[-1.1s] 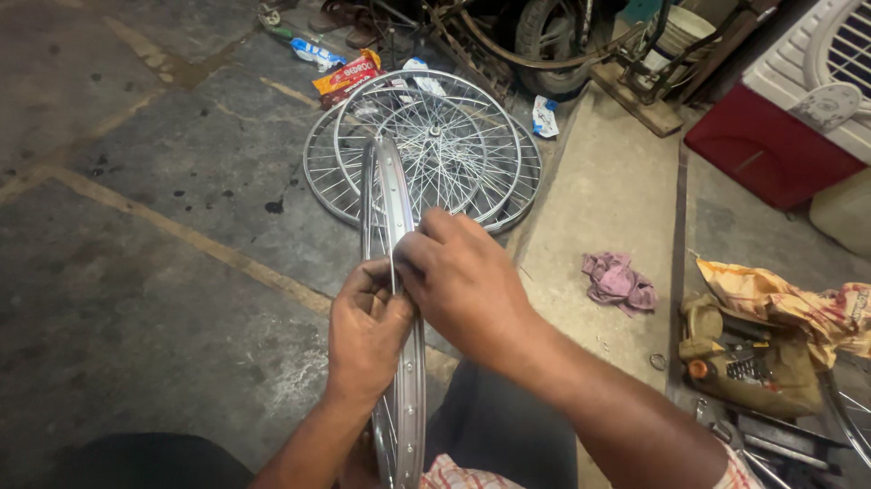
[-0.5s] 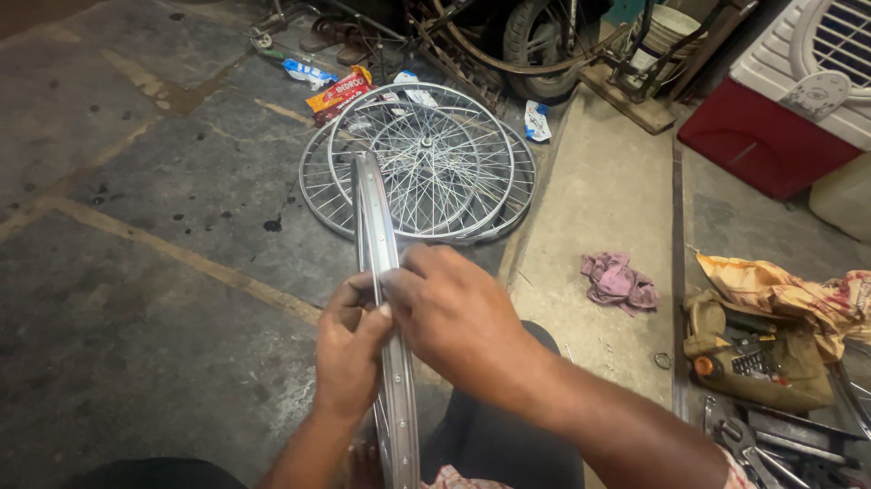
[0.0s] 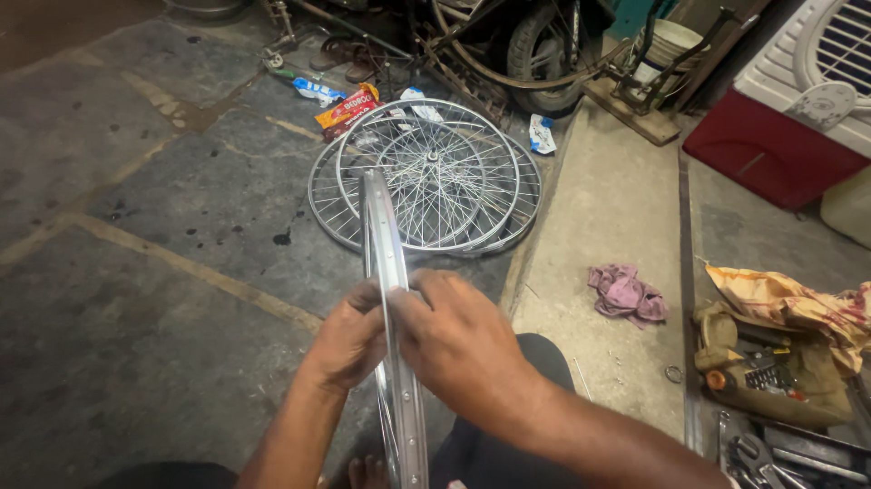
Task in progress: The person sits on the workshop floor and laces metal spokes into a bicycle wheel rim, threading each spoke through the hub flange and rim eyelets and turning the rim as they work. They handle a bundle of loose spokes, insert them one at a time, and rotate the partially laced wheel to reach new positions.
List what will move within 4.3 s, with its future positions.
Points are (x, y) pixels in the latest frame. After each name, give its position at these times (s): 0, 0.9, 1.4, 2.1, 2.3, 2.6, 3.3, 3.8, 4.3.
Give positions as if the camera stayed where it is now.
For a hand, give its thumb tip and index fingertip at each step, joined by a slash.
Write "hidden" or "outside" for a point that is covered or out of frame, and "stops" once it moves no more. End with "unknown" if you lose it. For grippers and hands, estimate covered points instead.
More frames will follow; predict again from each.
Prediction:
partially laced silver bicycle wheel: (392, 334) (386, 331) (372, 337) (353, 336) (353, 336) (359, 335) (312, 315) (322, 351) (329, 348)
left hand: (388, 306)/(399, 288) (377, 293)/(396, 283) (365, 312)/(379, 296) (338, 317)/(352, 312) (343, 324)/(351, 329) (351, 333)/(359, 332) (283, 268)/(271, 243) (284, 218)/(287, 228) (297, 226)/(309, 232)
right hand: (400, 330)/(398, 306) (409, 284)/(413, 274) (416, 327)/(417, 334) (408, 326)/(407, 333) (411, 323)/(411, 337) (412, 319)/(413, 329) (361, 361)/(361, 344) (340, 338)/(338, 319) (343, 312)/(339, 296)

